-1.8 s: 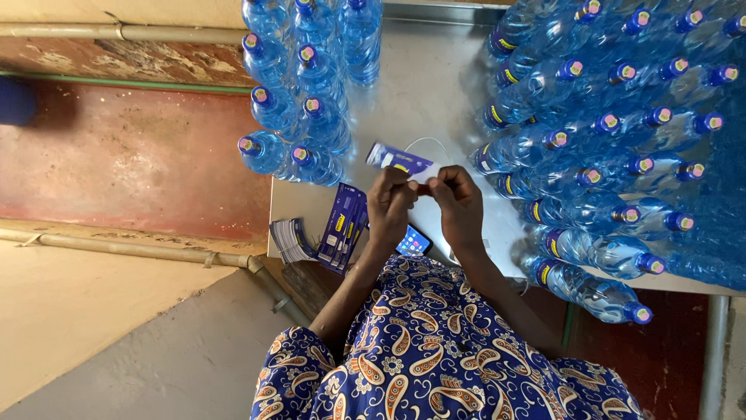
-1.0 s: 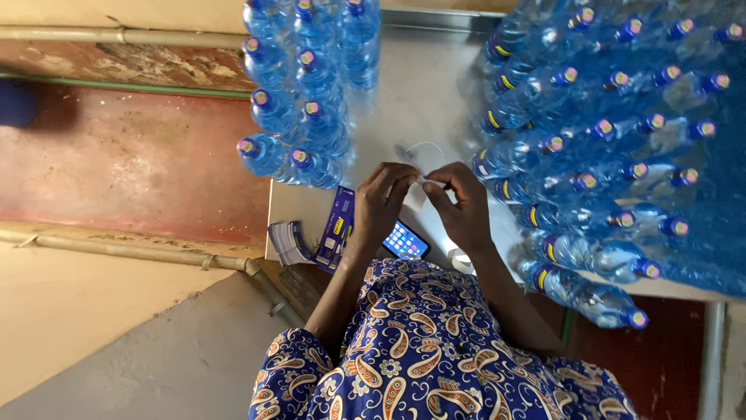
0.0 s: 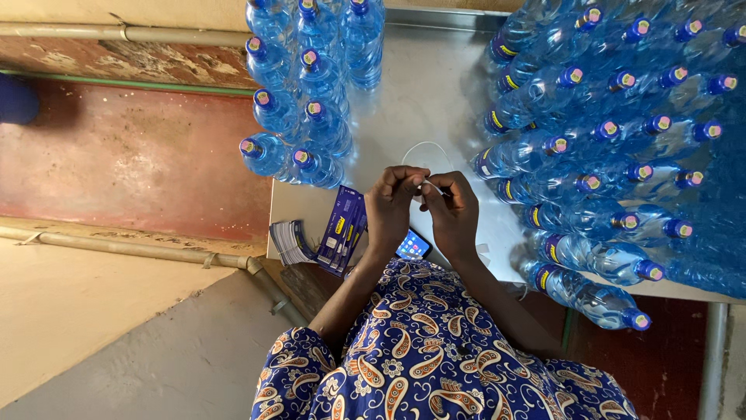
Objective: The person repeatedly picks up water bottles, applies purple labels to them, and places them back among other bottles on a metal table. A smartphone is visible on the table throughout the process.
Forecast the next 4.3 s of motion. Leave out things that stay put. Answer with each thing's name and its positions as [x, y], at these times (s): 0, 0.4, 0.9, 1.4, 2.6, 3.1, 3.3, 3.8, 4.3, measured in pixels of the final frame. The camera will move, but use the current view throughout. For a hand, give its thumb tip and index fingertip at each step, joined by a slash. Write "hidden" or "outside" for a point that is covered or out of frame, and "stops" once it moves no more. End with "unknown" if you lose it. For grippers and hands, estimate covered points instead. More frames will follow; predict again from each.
clear blue water bottle: [317, 169] [317, 169] [317, 169] [317, 169] [315, 160] [392, 142] [413, 136] [411, 140] [407, 144]
purple bottle label: [428, 184] [449, 171] [636, 165] [459, 144] [428, 181] [467, 189] [443, 185] [424, 160] [408, 182]
white label backing strip: hidden [404, 172] [395, 155] [449, 188] [478, 207] stops
left hand: [421, 180]/[424, 177] [366, 167]/[373, 166] [382, 169]/[385, 166] [452, 203]/[434, 166] [340, 154]/[286, 158] [424, 143]/[374, 122] [440, 123]/[402, 109] [416, 177]/[394, 142] [381, 167]/[384, 176]
right hand: [426, 189]/[426, 195] [483, 168]/[485, 172] [697, 203]/[681, 196] [456, 183]/[446, 167] [479, 191]/[478, 189] [486, 175]/[490, 177] [451, 175]/[455, 181] [430, 156]/[432, 159] [437, 176]/[433, 181]

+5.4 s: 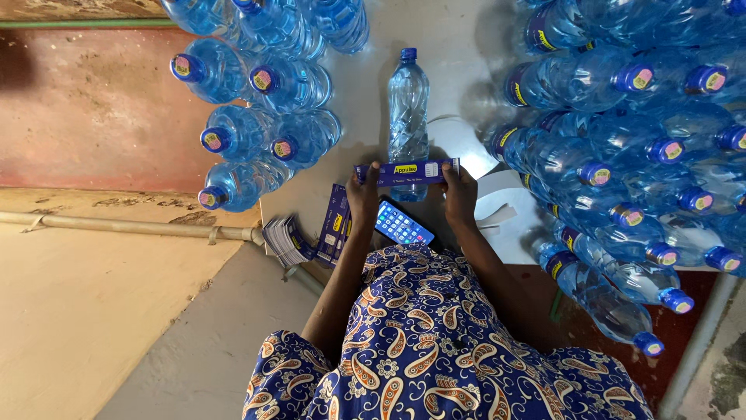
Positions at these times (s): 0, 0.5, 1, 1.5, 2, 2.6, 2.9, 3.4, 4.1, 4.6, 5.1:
clear blue water bottle: [408, 123] [408, 123] [410, 127] [400, 134] [397, 136] [411, 138] [426, 140] [466, 145] [456, 137] outside outside
purple bottle label: [407, 173] [408, 174] [408, 172] [400, 177] [399, 171] [404, 174] [412, 187] [431, 204] hidden hidden hidden
left hand: [381, 161]/[379, 183] [380, 161]/[378, 183] [392, 154]/[393, 167] [386, 161]/[388, 172] [387, 161]/[393, 160] [389, 159]/[381, 169] [393, 166]/[388, 171] [446, 237]/[408, 185] [475, 164]/[426, 109] outside unknown
right hand: [443, 164]/[438, 173] [444, 166]/[439, 174] [433, 160]/[429, 165] [422, 163]/[411, 158] [423, 149]/[411, 152] [384, 130]/[411, 119] [419, 139]/[427, 118] [476, 157]/[459, 124] [444, 152]/[479, 119] [463, 185]/[485, 158] [427, 194]/[440, 162]

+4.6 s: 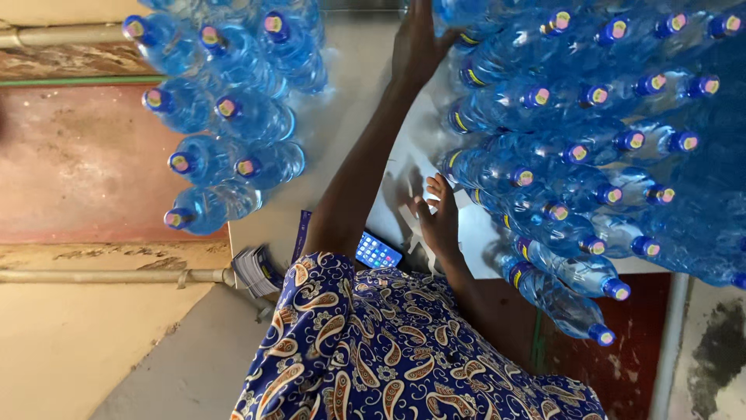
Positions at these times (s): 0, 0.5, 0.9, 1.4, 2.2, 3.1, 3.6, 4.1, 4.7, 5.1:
clear blue water bottle: [463, 9] [434, 35] [412, 55] stops
purple bottle label: [307, 231] [307, 231] [316, 245] [312, 255] [335, 230] [366, 260] [358, 252] [360, 255] [364, 276] [368, 281]
right hand: [418, 201]/[435, 176] [386, 212]/[396, 183] [406, 218]/[417, 195] [388, 227]/[395, 204] [341, 236]/[340, 220] [378, 228]/[373, 230] [365, 254]/[363, 238] [389, 236]/[386, 230] [377, 245]/[376, 249] [393, 227]/[394, 235]

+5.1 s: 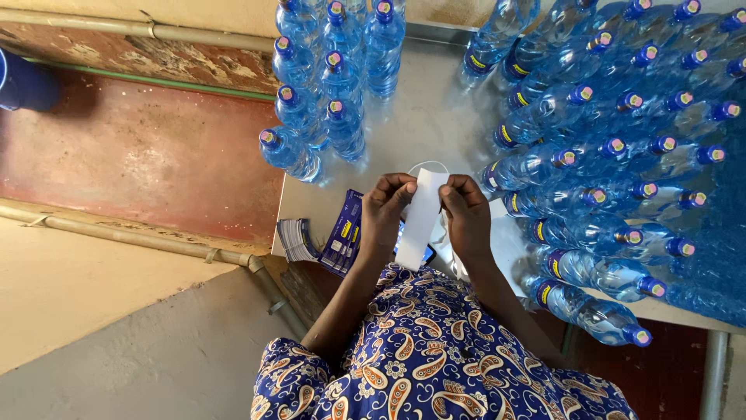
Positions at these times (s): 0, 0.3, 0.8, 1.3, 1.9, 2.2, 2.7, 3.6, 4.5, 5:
purple bottle label: [421, 217] [422, 217] [430, 200] [427, 213] [394, 165] [459, 169] [445, 185] [476, 175] [477, 205] [434, 187]
left hand: [416, 190]/[415, 186] [425, 197]/[427, 198] [422, 195]/[425, 196] [432, 203]/[434, 202] [349, 171]/[347, 170] [379, 193]/[373, 190] [436, 185]/[430, 173] [382, 179]/[383, 187] [483, 210]/[481, 204] [398, 166]/[404, 170]
right hand: [443, 191]/[442, 200] [439, 192]/[438, 197] [438, 198]/[441, 202] [436, 201]/[439, 201] [442, 205]/[447, 188] [487, 181]/[498, 169] [463, 194]/[464, 193] [539, 184]/[548, 185] [481, 212]/[477, 208] [550, 197]/[535, 201]

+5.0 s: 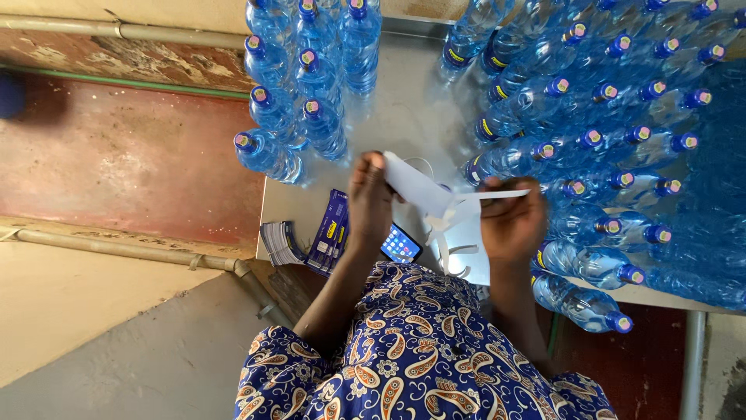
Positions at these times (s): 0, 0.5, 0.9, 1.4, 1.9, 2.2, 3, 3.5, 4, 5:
clear blue water bottle: [324, 129] [324, 129] [324, 129] [324, 129] [324, 129] [324, 129] [321, 131] [392, 115] [404, 125] [416, 115]
purple bottle label: [416, 184] [388, 173] [365, 154] [402, 236] [414, 216] [414, 217] [416, 174] [431, 182] [406, 150] [405, 160]
white label backing strip: [490, 195] [400, 229] [454, 233] [490, 221] stops
left hand: [379, 165]/[386, 168] [354, 160]/[363, 161] [337, 166]/[345, 167] [400, 275]/[404, 259] [348, 249]/[357, 233] [415, 222]/[411, 199] [343, 146]/[290, 133] [415, 145]/[379, 122] [410, 149]/[402, 135] [387, 157]/[386, 162]
right hand: [531, 190]/[517, 195] [395, 239]/[395, 223] [446, 241]/[461, 241] [426, 201]/[432, 184] [449, 197]/[451, 187] [424, 221]/[423, 192] [457, 193]/[461, 192] [471, 188]/[474, 187] [439, 147]/[442, 148] [439, 150]/[440, 156]

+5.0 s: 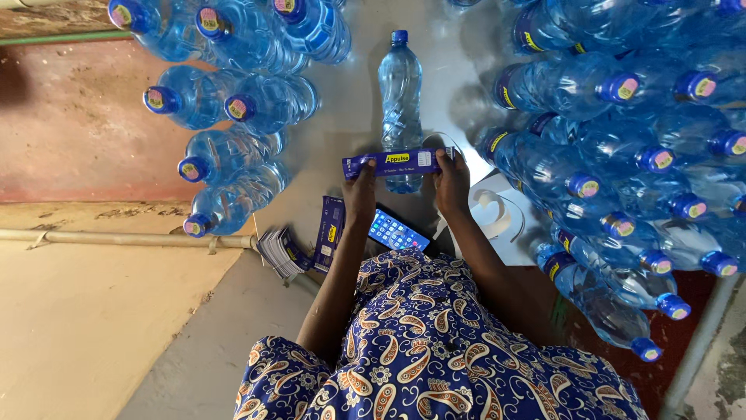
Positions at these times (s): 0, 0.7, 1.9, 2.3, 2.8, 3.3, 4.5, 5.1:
clear blue water bottle: [401, 112] [401, 112] [392, 137] [405, 150] [426, 158] [405, 231] [493, 49] [493, 49]
purple bottle label: [399, 162] [400, 227] [390, 215] [396, 205] [419, 242] [411, 309] [481, 73] [481, 73]
left hand: [377, 162]/[376, 167] [386, 181]/[386, 184] [397, 189]/[398, 176] [386, 177]/[382, 175] [394, 177]/[400, 171] [364, 168]/[381, 158] [486, 120]/[443, 54] [334, 230]/[309, 223]
right hand: [438, 147]/[439, 152] [457, 168]/[459, 170] [420, 167]/[416, 151] [386, 141]/[402, 123] [425, 175]/[426, 130] [396, 263]/[401, 194] [432, 210]/[445, 183] [405, 230]/[412, 201]

